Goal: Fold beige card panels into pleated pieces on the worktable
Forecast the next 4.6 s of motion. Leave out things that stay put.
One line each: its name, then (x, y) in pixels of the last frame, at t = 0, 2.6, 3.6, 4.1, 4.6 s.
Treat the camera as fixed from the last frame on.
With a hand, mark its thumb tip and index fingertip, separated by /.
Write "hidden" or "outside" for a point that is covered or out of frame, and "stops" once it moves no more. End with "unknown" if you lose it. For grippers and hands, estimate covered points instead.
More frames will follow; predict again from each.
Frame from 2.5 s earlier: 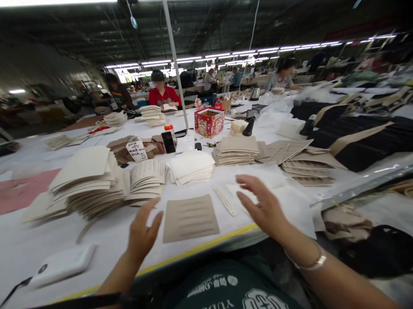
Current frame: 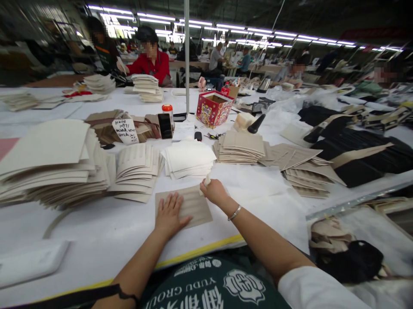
cream flat creasing tool: (206, 183) (251, 187) (193, 227) (175, 206) (233, 203)
left hand: (189, 217)/(182, 198) (172, 224)/(166, 207) (168, 218)/(171, 205) (166, 219)/(170, 208) (198, 224)/(198, 207)
right hand: (202, 184)/(204, 189) (224, 189)/(218, 192) (185, 234)/(185, 240) (170, 210)/(170, 212) (222, 204)/(220, 205)

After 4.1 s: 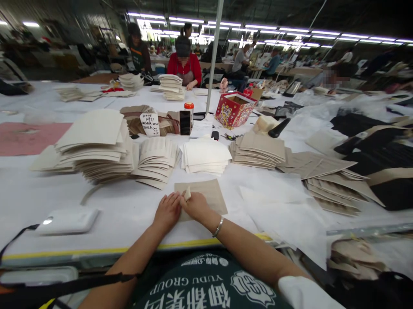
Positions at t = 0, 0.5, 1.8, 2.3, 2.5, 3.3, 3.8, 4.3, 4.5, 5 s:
beige ribbed card panel: (201, 198) (202, 197) (195, 204) stops
cream flat creasing tool: (187, 195) (244, 201) (197, 175) (208, 173) (209, 174) (190, 181) (188, 183) (192, 187) (192, 188) (187, 189)
left hand: (178, 206)/(181, 197) (206, 216)/(208, 201) (191, 213)/(187, 192) (192, 213)/(187, 192) (192, 213)/(187, 192) (192, 212)/(188, 191) (192, 212)/(185, 191) (192, 213)/(185, 191) (191, 212)/(182, 190) (187, 218)/(182, 190)
right hand: (182, 198)/(182, 200) (233, 200)/(231, 201) (195, 181)/(196, 184) (203, 178)/(205, 184) (200, 180)/(200, 184) (188, 186)/(189, 188) (188, 188)/(188, 190) (189, 193)/(190, 196) (189, 194)/(190, 196) (185, 195)/(185, 197)

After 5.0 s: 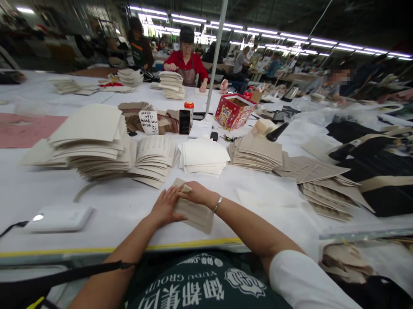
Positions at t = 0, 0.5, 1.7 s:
cream flat creasing tool: (185, 189) (183, 194) (191, 201)
right hand: (182, 195)/(182, 197) (179, 199)/(180, 200) (185, 209)/(186, 212)

